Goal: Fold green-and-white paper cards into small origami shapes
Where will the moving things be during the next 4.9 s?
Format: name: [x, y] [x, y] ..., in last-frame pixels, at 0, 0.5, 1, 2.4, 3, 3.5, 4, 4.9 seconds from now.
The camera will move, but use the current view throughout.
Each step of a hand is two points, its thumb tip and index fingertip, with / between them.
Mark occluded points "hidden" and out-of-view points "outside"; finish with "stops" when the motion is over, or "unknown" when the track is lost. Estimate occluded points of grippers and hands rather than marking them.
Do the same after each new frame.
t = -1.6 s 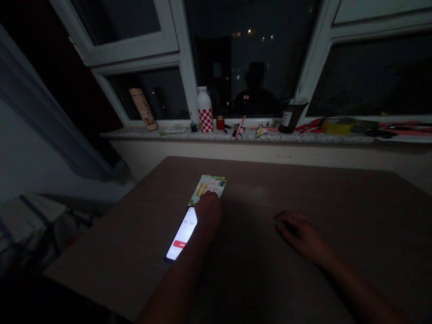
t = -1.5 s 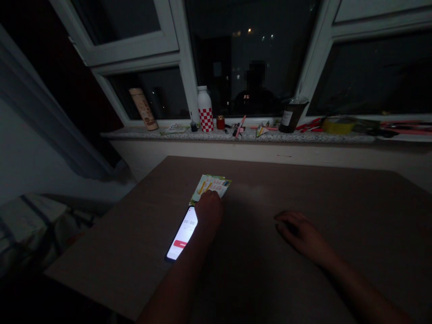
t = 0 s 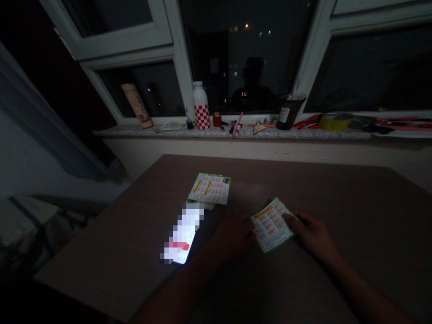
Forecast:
green-and-white paper card: [273, 225] [272, 225] [272, 224] [265, 227] [264, 228] [264, 229] [263, 231] [262, 233]
left hand: [255, 235]/[254, 230] [254, 235]/[252, 230] [254, 235]/[255, 228] [257, 239]/[258, 227] [258, 242]/[264, 227] [249, 232]/[251, 219] stops
right hand: [286, 214]/[281, 217] [286, 215]/[280, 216] [287, 213]/[280, 217] [278, 226]/[273, 218] [272, 236]/[265, 222] [271, 238]/[264, 226] [273, 240]/[262, 228] [272, 241]/[262, 229]

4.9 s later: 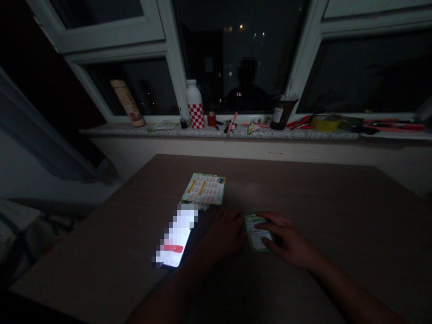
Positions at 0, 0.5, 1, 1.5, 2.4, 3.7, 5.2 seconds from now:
left hand: [245, 232]/[248, 220] [245, 233]/[247, 221] [243, 230]/[242, 219] [244, 230]/[243, 218] [244, 230]/[243, 218] [251, 235]/[253, 222] [255, 224]/[255, 225]
right hand: [266, 241]/[256, 229] [266, 241]/[255, 229] [266, 242]/[256, 230] [266, 241]/[256, 229] [266, 241]/[255, 229] [267, 240]/[254, 228] [267, 230]/[259, 227]

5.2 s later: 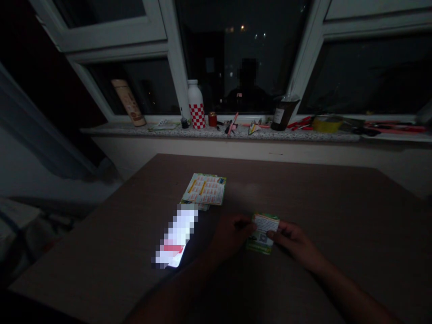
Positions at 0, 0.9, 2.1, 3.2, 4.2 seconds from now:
green-and-white paper card: [263, 233] [263, 234] [251, 230] [249, 232] [251, 235]
left hand: [255, 225]/[256, 226] [255, 224]/[256, 227] [244, 219]/[245, 223] [243, 221]/[241, 225] [242, 223]/[242, 226]
right hand: [268, 232]/[259, 229] [268, 232]/[258, 224] [266, 227]/[266, 225] [259, 234]/[255, 234] [262, 251]/[256, 221]

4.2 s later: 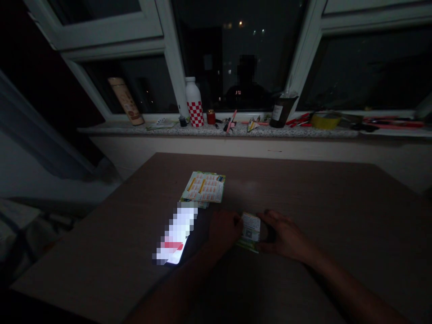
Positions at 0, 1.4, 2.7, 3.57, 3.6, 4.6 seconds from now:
green-and-white paper card: [250, 231] [255, 220] [257, 219] [259, 221] stops
left hand: [242, 220]/[241, 223] [256, 226]/[256, 226] [241, 214]/[242, 214] [251, 224]/[252, 223] [252, 224]/[253, 224] [250, 227]/[252, 226]
right hand: [261, 247]/[255, 217] [265, 229]/[262, 226] [274, 225]/[270, 224] [270, 229]/[267, 227] stops

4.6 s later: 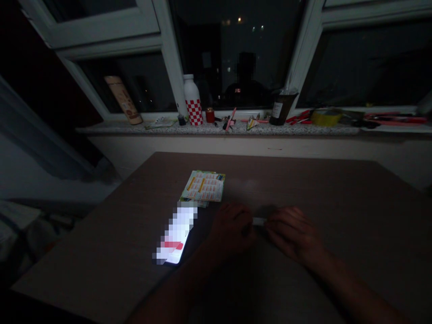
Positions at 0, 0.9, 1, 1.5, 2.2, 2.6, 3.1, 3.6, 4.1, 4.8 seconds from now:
left hand: [250, 227]/[252, 225] [250, 225]/[252, 223] [251, 226]/[253, 224] [261, 234]/[263, 234] [246, 223]/[248, 220] [254, 229]/[256, 227] [257, 231]/[259, 229] [257, 223]/[259, 222] [252, 220]/[254, 217] [240, 216]/[243, 214]
right hand: [270, 230]/[265, 229] [271, 229]/[267, 226] [270, 230]/[267, 224] [269, 233]/[268, 233] [289, 222]/[292, 223] [277, 229]/[277, 227] [270, 230]/[268, 231] [271, 225]/[270, 229] [270, 221]/[271, 223] [274, 221]/[275, 224]

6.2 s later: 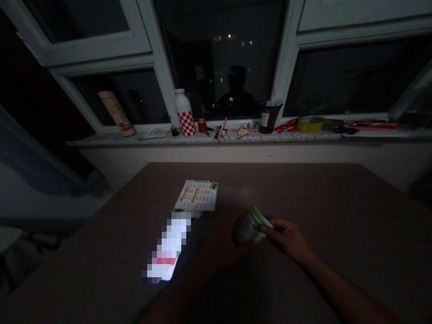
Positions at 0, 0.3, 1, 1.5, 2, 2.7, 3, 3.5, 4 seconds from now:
green-and-white paper card: [252, 227] [254, 229] [250, 225] [250, 226] [248, 226] [256, 228] [254, 233] [253, 237] [251, 237]
left hand: [251, 245]/[243, 214] [241, 227]/[240, 216] [239, 228]/[232, 204] [238, 223]/[244, 220] [241, 224]/[243, 224] [248, 243]/[248, 231] [240, 231]/[245, 223] [249, 232]/[251, 233] [249, 231]/[252, 235]
right hand: [261, 227]/[263, 235] [262, 224]/[265, 232] [267, 218]/[261, 218] [258, 228]/[258, 220] [264, 233]/[258, 222] [266, 229]/[268, 231] [261, 231]/[265, 228] [258, 235]/[257, 227] [257, 235]/[256, 232]

